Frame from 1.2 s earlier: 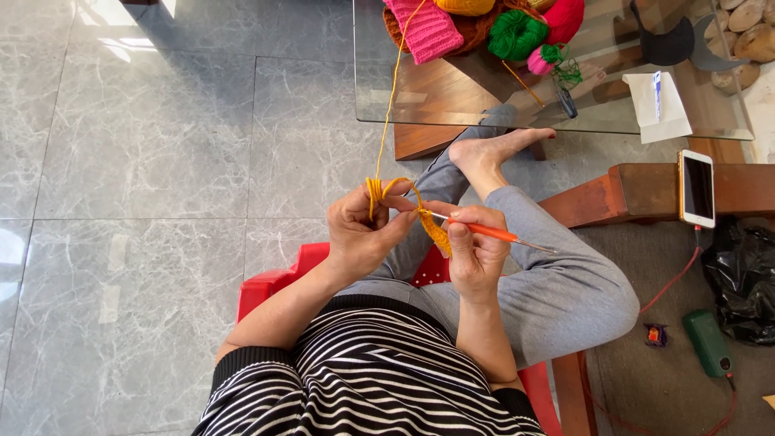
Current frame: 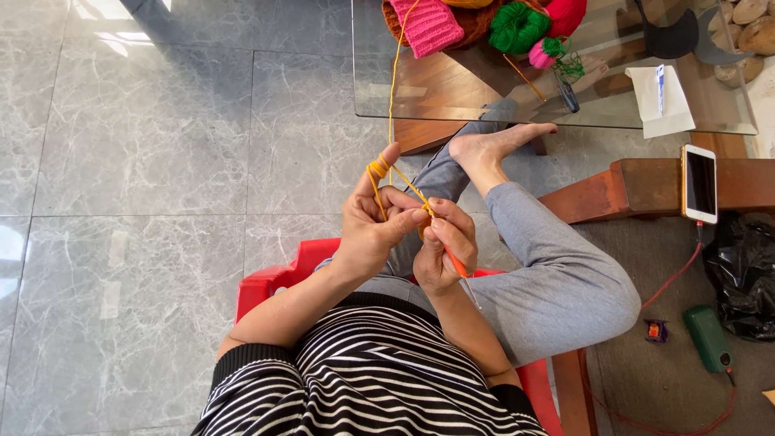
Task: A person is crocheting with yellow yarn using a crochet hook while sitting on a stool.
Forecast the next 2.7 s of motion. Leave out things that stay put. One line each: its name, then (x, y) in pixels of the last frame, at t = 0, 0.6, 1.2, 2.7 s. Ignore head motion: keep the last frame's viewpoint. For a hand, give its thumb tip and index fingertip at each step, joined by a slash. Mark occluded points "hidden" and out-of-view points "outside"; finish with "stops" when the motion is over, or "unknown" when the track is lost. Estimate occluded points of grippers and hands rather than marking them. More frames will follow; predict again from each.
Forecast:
orange-handled crochet hook: (457, 262) (482, 260) (496, 227) (434, 269)
yellow crochet piece with working yarn: (425, 218) (411, 230) (424, 235) (420, 218)
left hand: (427, 213)/(397, 149) (418, 222)/(409, 154) (425, 230)/(416, 176) (417, 219)/(402, 179)
right hand: (431, 230)/(437, 225) (449, 245)/(451, 240) (470, 228)/(468, 222) (420, 240)/(422, 233)

